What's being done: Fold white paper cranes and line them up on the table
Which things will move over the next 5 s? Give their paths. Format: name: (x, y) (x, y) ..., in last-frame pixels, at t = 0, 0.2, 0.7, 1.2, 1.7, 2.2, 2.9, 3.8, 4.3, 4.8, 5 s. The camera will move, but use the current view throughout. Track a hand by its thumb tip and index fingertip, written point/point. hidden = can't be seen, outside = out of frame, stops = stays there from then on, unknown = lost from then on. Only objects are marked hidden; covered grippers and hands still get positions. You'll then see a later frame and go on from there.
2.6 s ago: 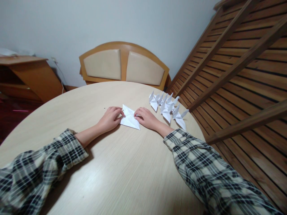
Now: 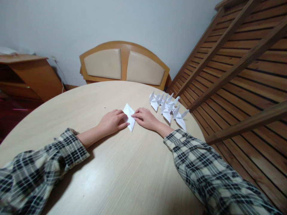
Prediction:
left hand: (129, 124)/(127, 120) (129, 125)/(127, 120) (130, 128)/(127, 119) (127, 121)/(127, 117) (129, 122)/(128, 114) (128, 119)/(123, 119) (129, 124)/(131, 119) (123, 121)/(130, 117) (123, 121)/(129, 115) (123, 118)/(128, 115) (122, 117)/(129, 116)
right hand: (135, 118)/(131, 117) (135, 118)/(131, 117) (135, 119)/(131, 118) (132, 120)/(131, 114) (134, 114)/(136, 117) (137, 119)/(134, 118) (140, 116)/(137, 117) (139, 116)/(136, 116) (139, 112)/(134, 112) (136, 112)/(133, 113) (134, 115)/(133, 114)

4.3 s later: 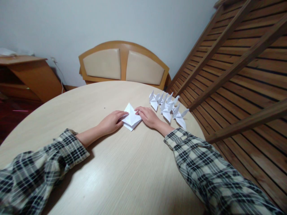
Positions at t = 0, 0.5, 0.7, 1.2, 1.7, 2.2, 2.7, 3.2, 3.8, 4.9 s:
left hand: (123, 121)/(129, 115) (123, 118)/(128, 115) (122, 117)/(129, 116) (124, 115)/(126, 116) (124, 112)/(124, 117) (122, 109)/(127, 113) (125, 114)/(130, 113) (127, 117)/(131, 117) (129, 119)/(126, 122) (128, 122)/(127, 121)
right hand: (139, 112)/(134, 112) (136, 112)/(133, 113) (134, 115)/(133, 114) (137, 116)/(134, 116) (139, 113)/(137, 116) (140, 112)/(139, 115) (139, 112)/(139, 115) (138, 113)/(137, 116) (136, 114)/(136, 118) (135, 114)/(136, 118)

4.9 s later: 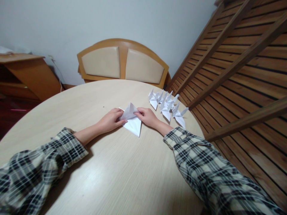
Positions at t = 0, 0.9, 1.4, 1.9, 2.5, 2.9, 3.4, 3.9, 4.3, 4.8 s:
left hand: (127, 121)/(126, 120) (122, 115)/(118, 119) (123, 115)/(120, 119) (123, 116)/(119, 120) (122, 115)/(119, 119) (121, 115)/(120, 118) (122, 115)/(119, 119) (122, 115)/(119, 119) (124, 116)/(122, 119) (124, 118)/(128, 107)
right hand: (135, 113)/(135, 117) (136, 110)/(134, 113) (137, 119)/(131, 116) (137, 118)/(133, 116) (136, 111)/(133, 112) (134, 117)/(129, 115) (133, 116)/(129, 115) (133, 114)/(131, 115) (133, 114)/(132, 115) (134, 113)/(135, 116)

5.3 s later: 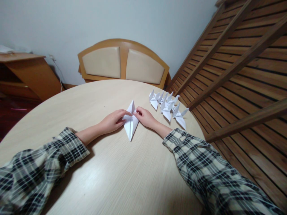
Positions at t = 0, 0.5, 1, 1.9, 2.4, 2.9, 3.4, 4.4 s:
left hand: (125, 120)/(131, 117) (125, 122)/(135, 122) (126, 122)/(133, 122) (127, 121)/(129, 117) (127, 122)/(131, 114) (127, 122)/(131, 112) (127, 122)/(130, 112) (131, 128)/(131, 116)
right hand: (133, 113)/(135, 115) (134, 113)/(135, 115) (133, 119)/(134, 117) (134, 119)/(131, 111) (134, 117)/(132, 105) (135, 117)/(130, 107) (137, 115)/(132, 111) (134, 117)/(131, 114)

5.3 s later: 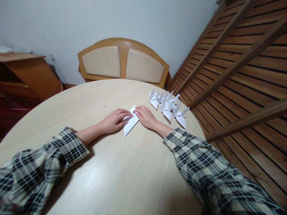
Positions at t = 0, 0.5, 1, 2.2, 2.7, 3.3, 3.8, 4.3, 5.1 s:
left hand: (128, 121)/(134, 116) (126, 120)/(132, 120) (130, 126)/(131, 120) (128, 122)/(128, 119) (128, 121)/(128, 119) (124, 119)/(127, 117) (123, 120)/(129, 119) (124, 119)/(129, 120) (125, 119)/(133, 119)
right hand: (136, 113)/(133, 113) (139, 113)/(134, 113) (139, 113)/(137, 115) (135, 120)/(132, 118) (131, 120)/(135, 120) (134, 117)/(133, 118) (135, 118)/(132, 117) (136, 119)/(133, 119) (138, 116)/(134, 118)

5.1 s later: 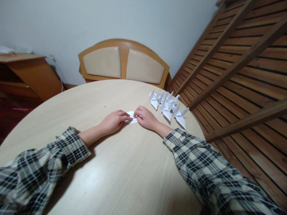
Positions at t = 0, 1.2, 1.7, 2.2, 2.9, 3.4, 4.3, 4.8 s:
right hand: (138, 116)/(134, 118) (137, 115)/(135, 117) (138, 117)/(135, 121) (138, 119)/(135, 121) (134, 122)/(133, 120) (131, 124)/(133, 121) (133, 120)/(133, 121) (134, 119)/(132, 120)

